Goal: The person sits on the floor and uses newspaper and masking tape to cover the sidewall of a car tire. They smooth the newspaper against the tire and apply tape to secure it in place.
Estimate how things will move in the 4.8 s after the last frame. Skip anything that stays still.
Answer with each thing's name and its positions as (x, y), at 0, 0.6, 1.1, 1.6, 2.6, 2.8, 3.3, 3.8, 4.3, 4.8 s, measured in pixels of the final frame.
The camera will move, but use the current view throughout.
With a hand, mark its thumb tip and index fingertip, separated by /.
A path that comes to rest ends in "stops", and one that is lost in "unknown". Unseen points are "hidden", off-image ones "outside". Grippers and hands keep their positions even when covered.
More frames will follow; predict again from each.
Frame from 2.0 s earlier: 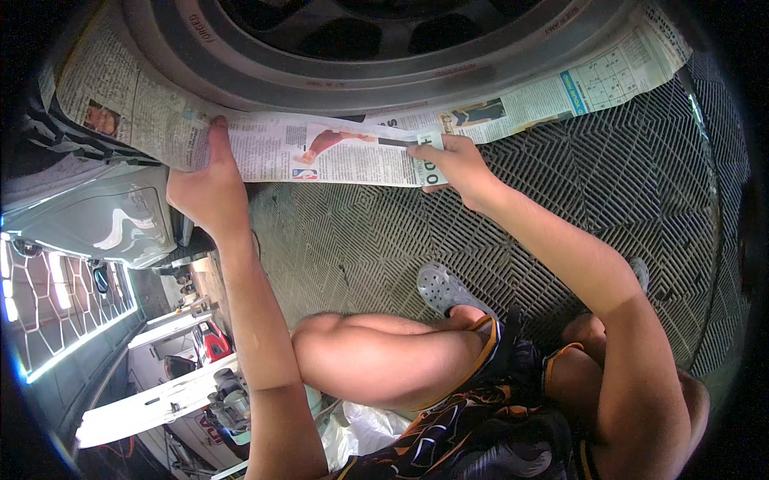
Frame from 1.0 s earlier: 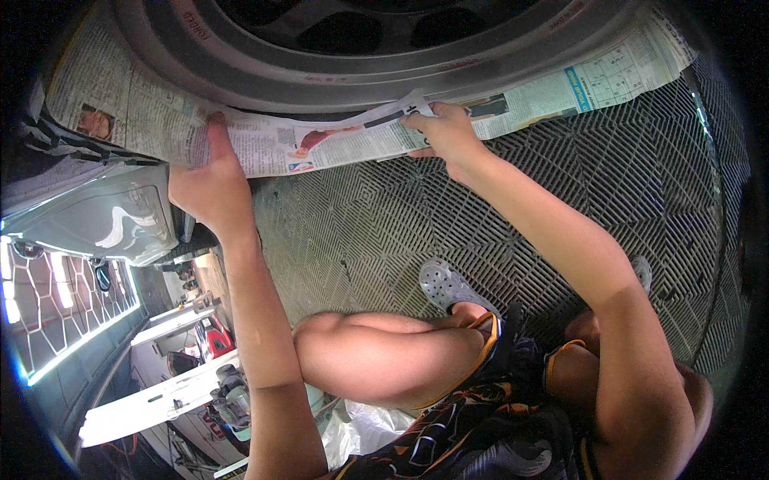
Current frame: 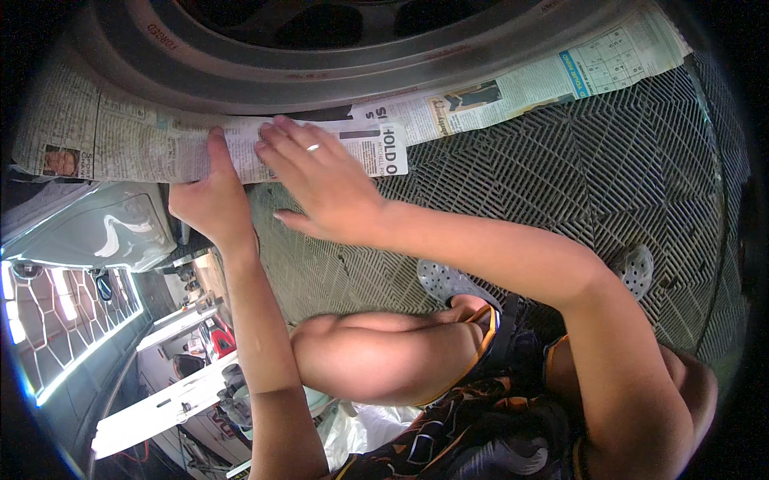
newspaper strip with "HOLD O" headline: (240, 148) (237, 149) (199, 150) (193, 153) (126, 152) (111, 154) (83, 134) (183, 152) (213, 152) (212, 150)
left hand: (217, 129)/(205, 135) (214, 131)/(208, 133) (221, 132)/(213, 140) (226, 145)/(223, 148) (245, 142)/(232, 139) (242, 145)/(229, 141) (247, 149)/(230, 144) (241, 151)/(224, 146) (238, 138)/(237, 141) (233, 138)/(233, 140)
right hand: (283, 214)/(268, 146) (275, 181)/(259, 140) (259, 202)/(229, 136) (215, 171)/(197, 112) (144, 175)/(135, 109) (127, 179)/(118, 100) (99, 145)/(99, 63) (202, 144)/(174, 104) (274, 152)/(251, 126) (277, 166)/(259, 133)

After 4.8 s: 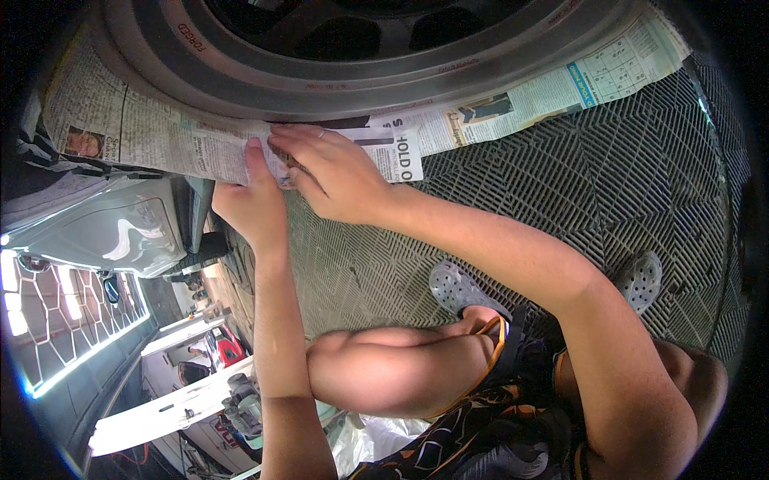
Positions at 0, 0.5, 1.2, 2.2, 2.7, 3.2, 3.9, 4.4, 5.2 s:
newspaper strip with "HOLD O" headline: (232, 154) (210, 151) (240, 152) (242, 151) (243, 160) (258, 154) (260, 151) (258, 150) (252, 164)
left hand: (253, 143)/(253, 145) (225, 134)/(215, 133) (213, 127)/(203, 130) (215, 124)/(207, 130) (274, 140)/(260, 139) (285, 134)/(281, 134) (284, 132)/(278, 131) (283, 132)/(269, 137) (285, 147)/(247, 158)
right hand: (297, 172)/(280, 139) (285, 186)/(276, 138) (287, 179)/(268, 144) (286, 161)/(268, 129) (359, 168)/(376, 113) (392, 139)/(409, 120) (386, 123)/(397, 115) (380, 127)/(392, 116) (378, 129)/(392, 119)

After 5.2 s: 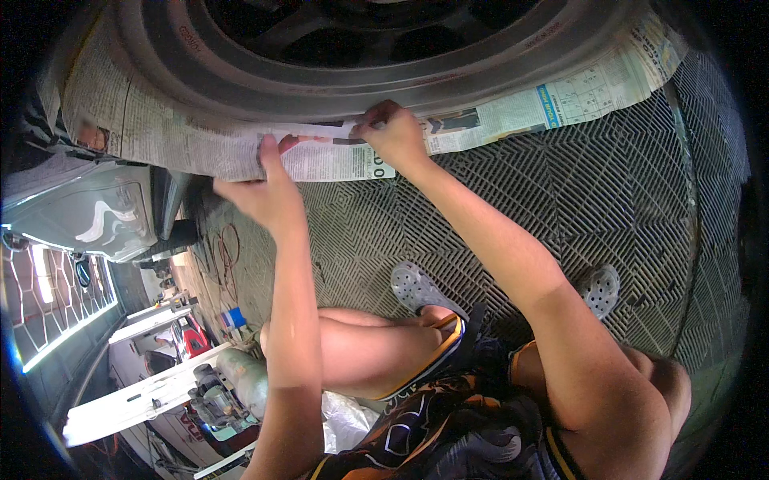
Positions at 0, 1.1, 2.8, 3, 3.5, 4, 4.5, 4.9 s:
newspaper strip with "HOLD O" headline: (234, 154) (225, 149) (231, 152) (231, 155) (238, 145) (226, 139) (206, 145) (210, 145)
left hand: (267, 141)/(231, 148) (280, 169)/(293, 134) (310, 172)/(325, 136) (335, 176)/(341, 140) (336, 160)/(316, 170) (251, 132)/(231, 139) (224, 137)/(216, 134) (224, 129)/(217, 131)
right hand: (355, 130)/(370, 121) (361, 127)/(375, 122) (357, 124)/(382, 113) (356, 125)/(381, 116) (369, 119)/(388, 111) (368, 138)/(378, 116) (235, 154)/(220, 125) (273, 176)/(262, 131)

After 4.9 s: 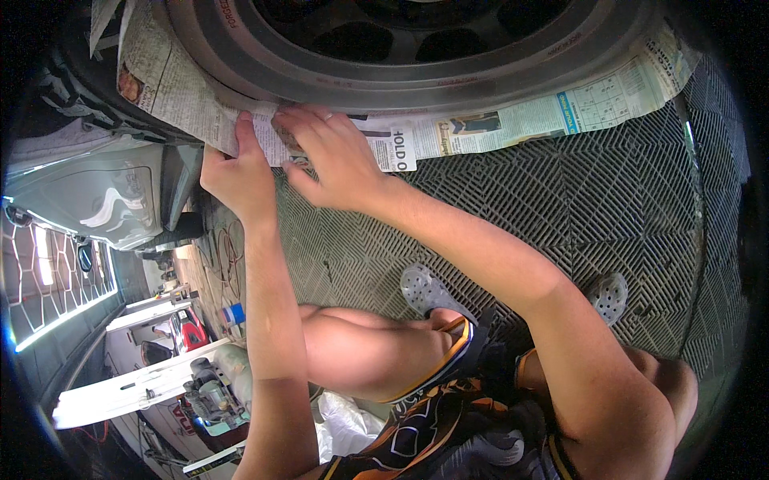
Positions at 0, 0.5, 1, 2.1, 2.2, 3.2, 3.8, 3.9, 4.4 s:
newspaper strip with "HOLD O" headline: (228, 130) (229, 126) (229, 126) (244, 125) (246, 127) (246, 128) (247, 128) (247, 128) (194, 116)
left hand: (245, 115)/(237, 117) (246, 114)/(238, 119) (245, 111)/(239, 118) (227, 99)/(213, 106) (226, 98)/(212, 105) (223, 100)/(214, 106) (223, 100)/(215, 108) (223, 98)/(215, 106) (227, 112)/(222, 119)
right hand: (291, 166)/(283, 119) (294, 158)/(278, 124) (292, 158)/(277, 124) (275, 150)/(267, 112) (281, 149)/(273, 112) (284, 159)/(276, 119) (283, 160)/(275, 116) (283, 163)/(277, 117) (247, 154)/(225, 104)

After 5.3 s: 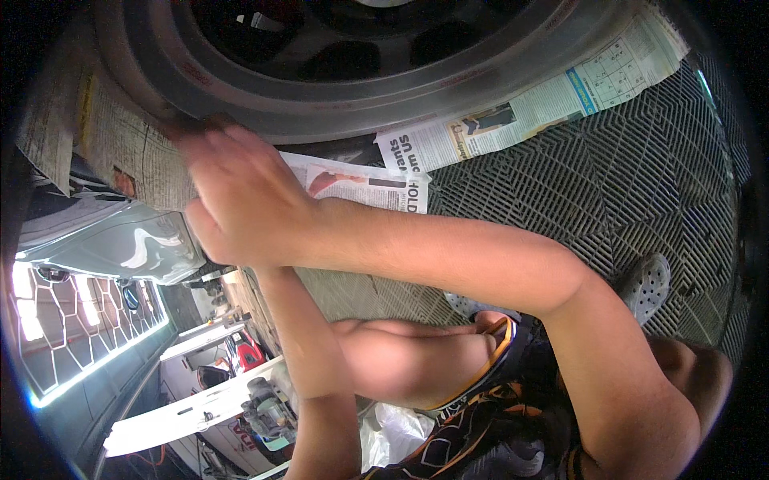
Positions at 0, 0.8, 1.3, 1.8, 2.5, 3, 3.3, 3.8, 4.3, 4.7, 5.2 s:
newspaper strip with "HOLD O" headline: (171, 178) (149, 165) (108, 146) (215, 165) (226, 171) (234, 169) (239, 169) (242, 171) stops
left hand: (252, 157)/(242, 157) (254, 152)/(243, 150) (250, 161)/(239, 159) (240, 153)/(232, 153) (246, 146)/(239, 150) (257, 146)/(243, 150) (262, 147)/(237, 156) (268, 146)/(246, 151) stops
right hand: (198, 196)/(191, 156) (142, 83)/(144, 28) (119, 170)/(119, 112) (273, 69)/(262, 47) (304, 150)/(312, 143) (304, 145)/(313, 142) (308, 144)/(318, 136) (313, 158)/(302, 148) stops

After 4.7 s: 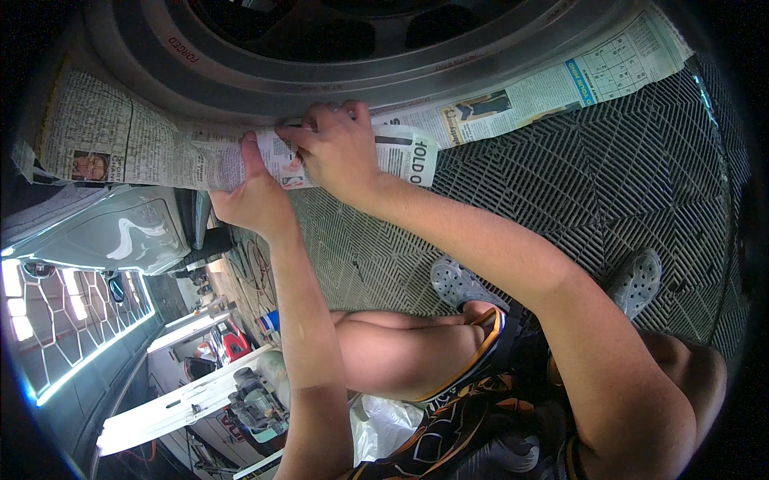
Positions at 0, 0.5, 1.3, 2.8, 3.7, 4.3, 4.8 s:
newspaper strip with "HOLD O" headline: (225, 161) (226, 160) (229, 158) (223, 160) (234, 160) (237, 161) (245, 157)
left hand: (248, 135)/(231, 136) (252, 134)/(233, 137) (261, 134)/(250, 134) (245, 141)/(241, 136) (298, 142)/(286, 132) (296, 139)/(284, 130) (370, 180)/(349, 138)
right hand: (300, 146)/(285, 134) (303, 145)/(288, 134) (307, 142)/(293, 130) (296, 155)/(282, 133) (393, 126)/(406, 115) (380, 136)/(385, 125) (387, 115)/(389, 106)

